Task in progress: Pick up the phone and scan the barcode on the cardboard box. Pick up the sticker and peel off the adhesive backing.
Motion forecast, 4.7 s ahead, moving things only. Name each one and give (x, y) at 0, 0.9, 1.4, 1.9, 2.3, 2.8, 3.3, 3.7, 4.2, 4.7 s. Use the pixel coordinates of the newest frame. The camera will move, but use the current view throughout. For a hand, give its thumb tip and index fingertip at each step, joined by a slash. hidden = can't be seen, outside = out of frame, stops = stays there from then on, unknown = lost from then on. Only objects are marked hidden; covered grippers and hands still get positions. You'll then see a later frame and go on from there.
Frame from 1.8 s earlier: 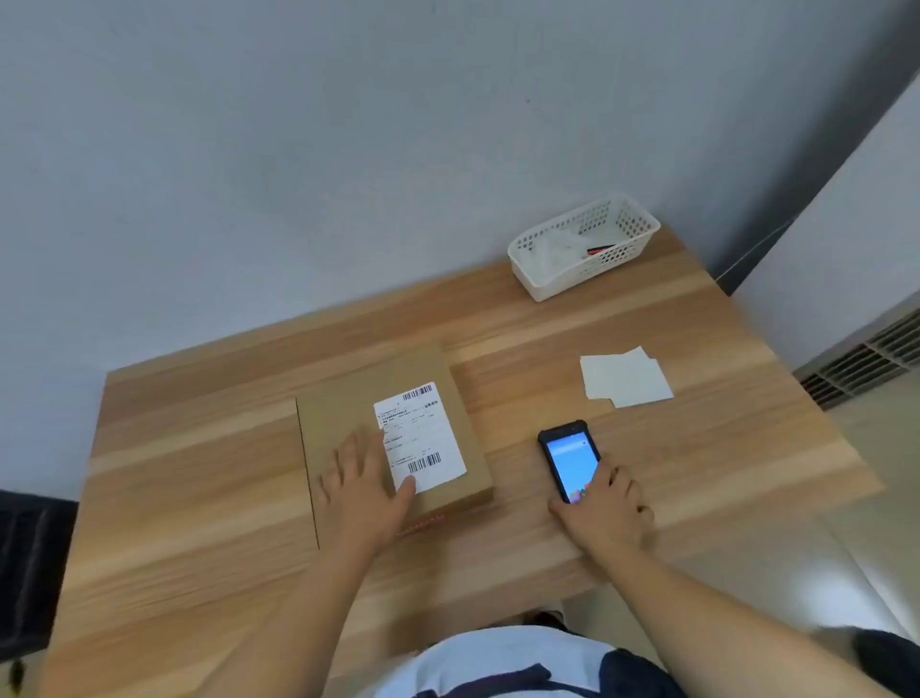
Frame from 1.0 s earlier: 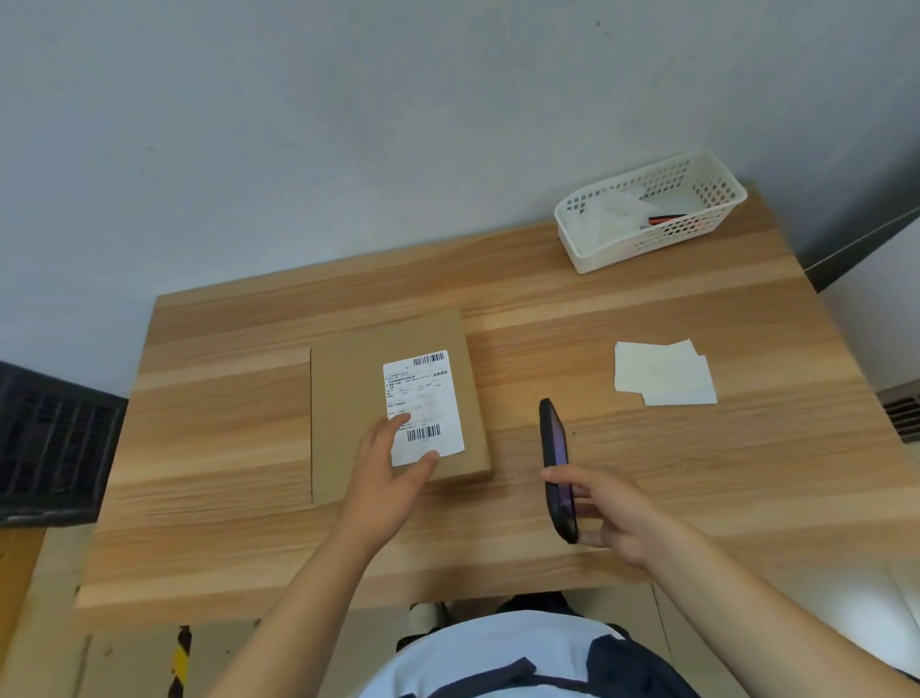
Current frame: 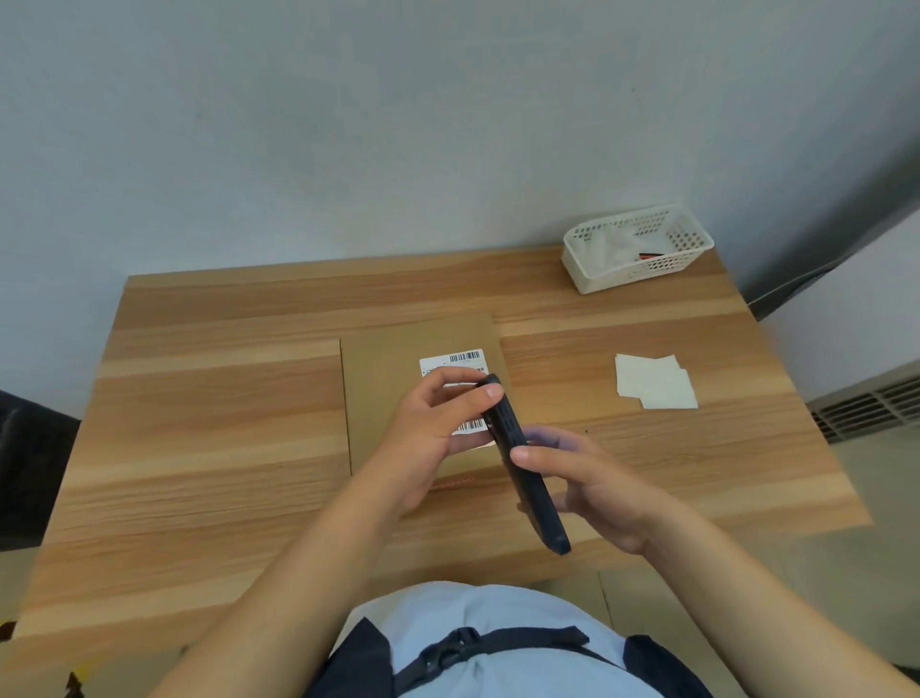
black smartphone: (523, 462) (530, 492) (523, 485) (534, 485) (563, 493) (589, 483) (587, 474) (595, 484) stops
left hand: (500, 394)/(492, 383) (419, 454)/(411, 387) (421, 462)/(417, 401) (421, 462)/(415, 401) (421, 461)/(415, 401) (419, 463)/(414, 395) (454, 448)/(423, 385) (458, 452)/(425, 392) stops
right hand: (509, 452)/(491, 438) (488, 497)/(520, 473) (481, 492)/(526, 475) (492, 488)/(539, 470) (521, 489)/(568, 487) (563, 476)/(591, 479) (561, 477)/(610, 467) (630, 402)/(678, 398) (648, 386)/(682, 379) (631, 394)/(676, 386)

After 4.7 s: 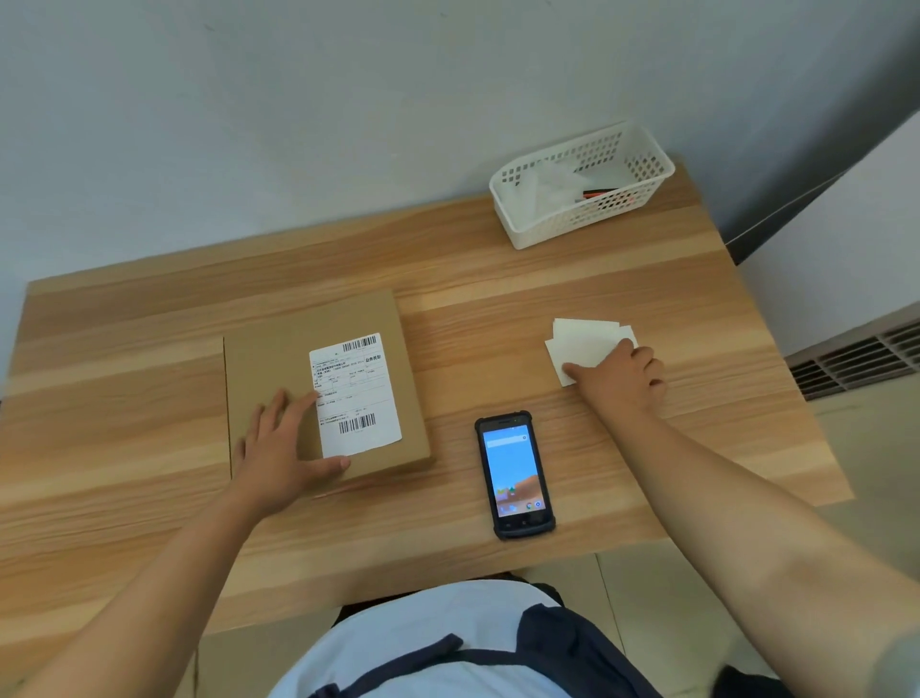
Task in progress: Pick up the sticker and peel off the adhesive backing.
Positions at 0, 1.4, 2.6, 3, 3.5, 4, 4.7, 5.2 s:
white sticker with red stamp: (591, 350) (412, 415) (415, 444) (392, 422) (414, 447) (441, 468) (450, 464) (487, 456)
left hand: (347, 460)/(310, 392) (350, 428)/(325, 441) (342, 485)/(340, 433) (349, 479)/(349, 439) (371, 486)/(382, 464) (394, 481)/(414, 487) (404, 474)/(424, 471) (442, 463)/(449, 413)
right hand: (566, 367)/(622, 353) (519, 474)/(509, 414) (524, 483)/(503, 459) (507, 510)/(503, 479) (513, 492)/(501, 461) (545, 460)/(544, 437) (557, 446)/(551, 461) (534, 451)/(533, 456)

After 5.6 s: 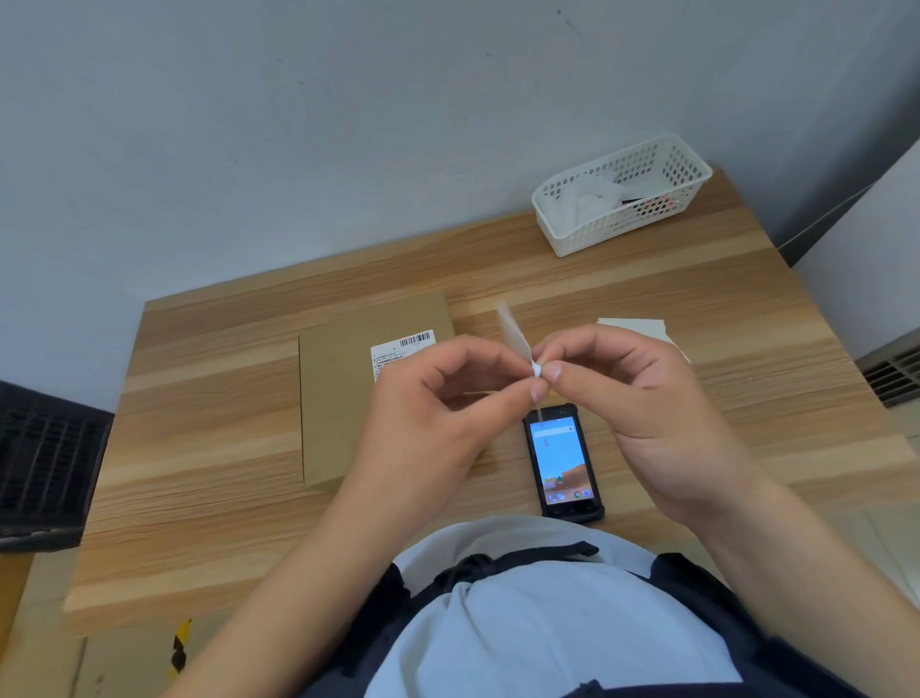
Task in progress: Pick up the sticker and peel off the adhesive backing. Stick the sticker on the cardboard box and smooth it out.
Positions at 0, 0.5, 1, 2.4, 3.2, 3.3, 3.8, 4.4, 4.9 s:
white sticker with red stamp: (522, 353) (521, 382) (494, 365) (459, 344) (395, 340) (383, 345) (358, 330) (325, 328) (282, 321)
translucent sticker backing paper: hidden hidden (539, 349) (596, 323) (581, 188) (573, 195) (569, 213) stops
left hand: (543, 392)/(531, 381) (522, 392)/(519, 385) (452, 373)/(461, 377) (390, 367)/(401, 369) (356, 356)/(365, 359) (348, 358)/(355, 360) (335, 334)/(338, 329) (312, 327)/(321, 328) (258, 345)/(293, 339)
right hand: (542, 370)/(538, 377) (529, 385)/(522, 388) (561, 372)/(563, 382) (631, 318)/(638, 310) (605, 172)/(598, 173) (598, 188)/(590, 183) (490, 257)/(489, 251) (349, 334)/(349, 337) (280, 318)/(289, 316)

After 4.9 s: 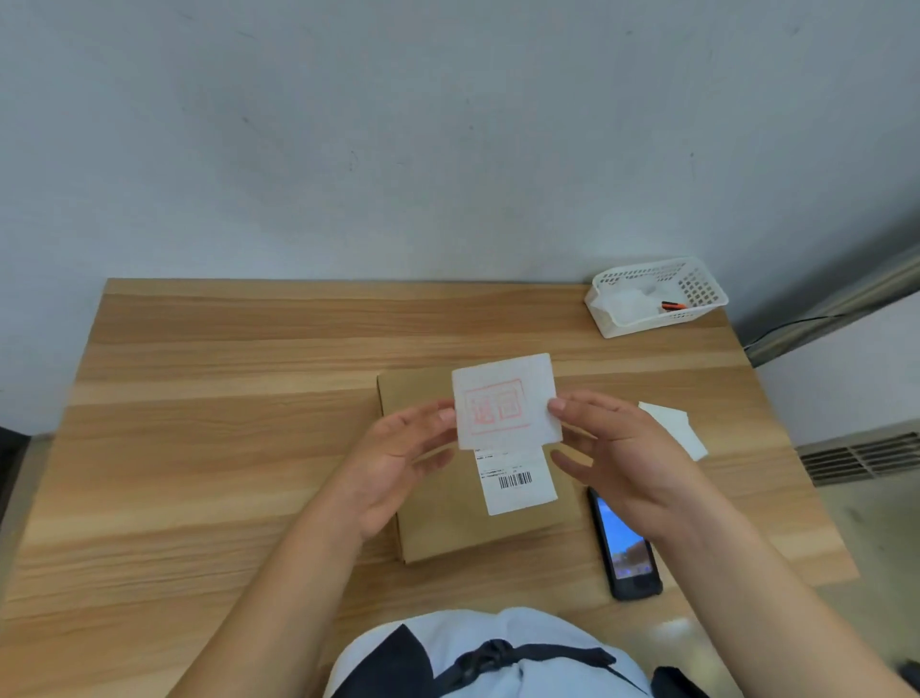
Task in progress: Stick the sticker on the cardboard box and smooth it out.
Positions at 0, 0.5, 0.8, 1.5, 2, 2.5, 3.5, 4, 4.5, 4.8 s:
white sticker with red stamp: (506, 403) (493, 422) (451, 414) (425, 398) stops
left hand: (458, 420)/(466, 409) (435, 434)/(431, 421) (418, 431)/(425, 426) (397, 410)/(389, 408) (398, 402)/(383, 394) (401, 406)/(381, 399) (407, 376)/(369, 359) (394, 374)/(372, 362) (441, 422)/(426, 378) (425, 439)/(408, 382)
right hand: (547, 412)/(551, 410) (514, 426)/(519, 424) (491, 419)/(494, 415) (460, 407)/(460, 400) (453, 402)/(461, 391) (456, 401)/(466, 390) (448, 382)/(468, 345) (463, 364)/(480, 334) (441, 407)/(438, 375) (486, 399)/(484, 364)

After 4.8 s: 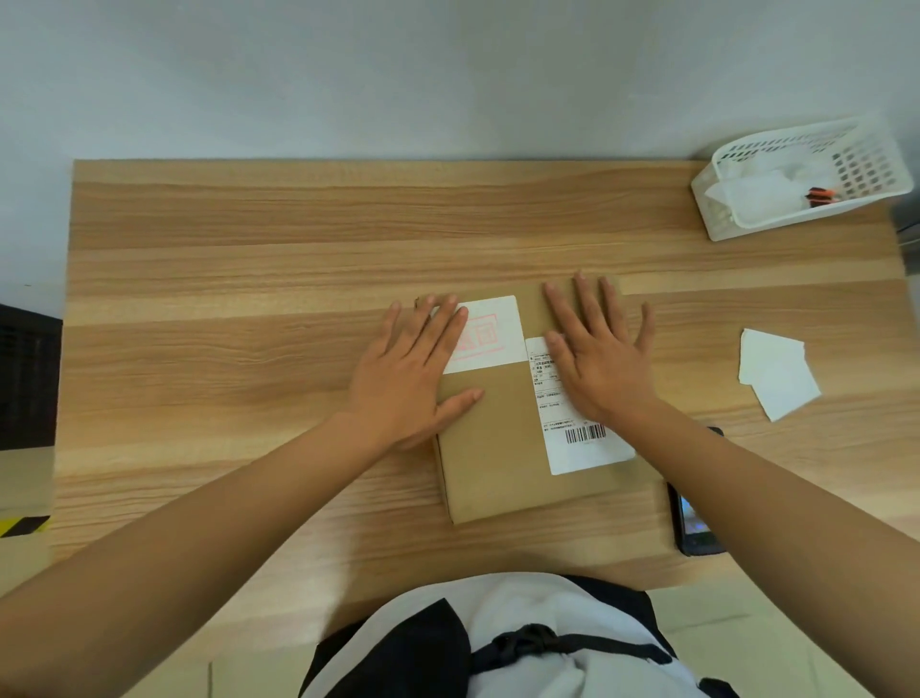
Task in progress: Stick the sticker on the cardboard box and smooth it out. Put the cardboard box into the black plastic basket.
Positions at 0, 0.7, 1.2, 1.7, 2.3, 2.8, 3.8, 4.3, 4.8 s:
cardboard box with shipping label: (530, 397) (534, 397) (551, 408) (529, 479) outside outside outside hidden hidden
white sticker with red stamp: (479, 334) (481, 341) (503, 365) (460, 467) outside outside hidden hidden hidden
left hand: (476, 386)/(455, 310) (431, 405)/(404, 384) (432, 432)/(445, 430) (407, 615)/(420, 556) outside outside unknown
right hand: (555, 333)/(554, 285) (640, 388)/(647, 361) (685, 386)/(654, 393) (668, 440)/(628, 420) (409, 665)/(362, 609) outside outside unknown

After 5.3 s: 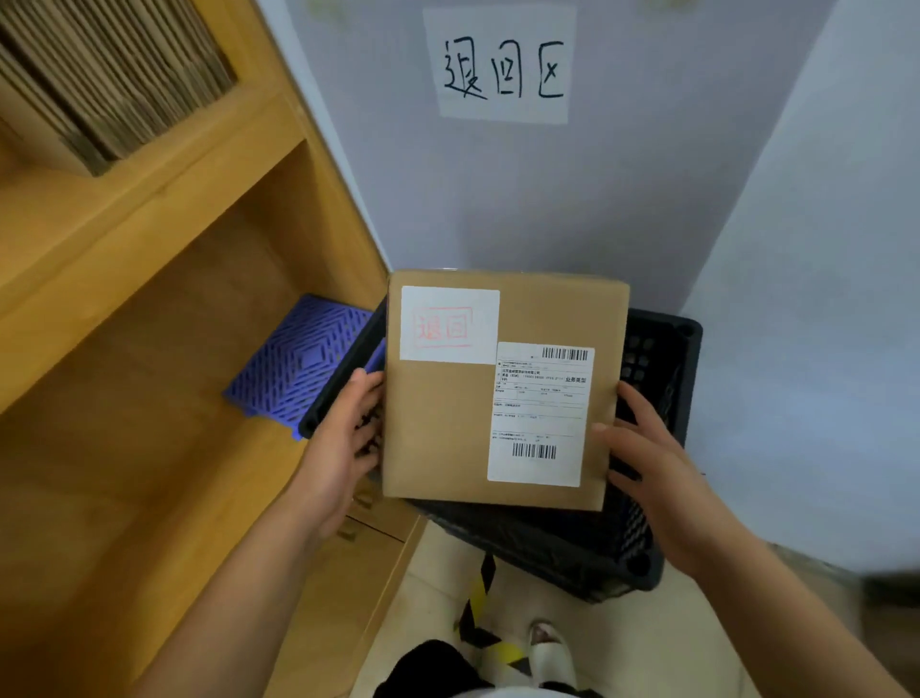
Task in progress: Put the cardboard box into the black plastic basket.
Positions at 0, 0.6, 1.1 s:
cardboard box with shipping label: (503, 390) (523, 417) (528, 423)
white sticker with red stamp: (448, 324) (502, 361) (513, 376)
left hand: (361, 369)/(387, 363) (461, 356)/(466, 374) (485, 372)/(489, 390)
right hand: (593, 424)/(611, 380) (575, 424)/(602, 427) (576, 432)/(590, 438)

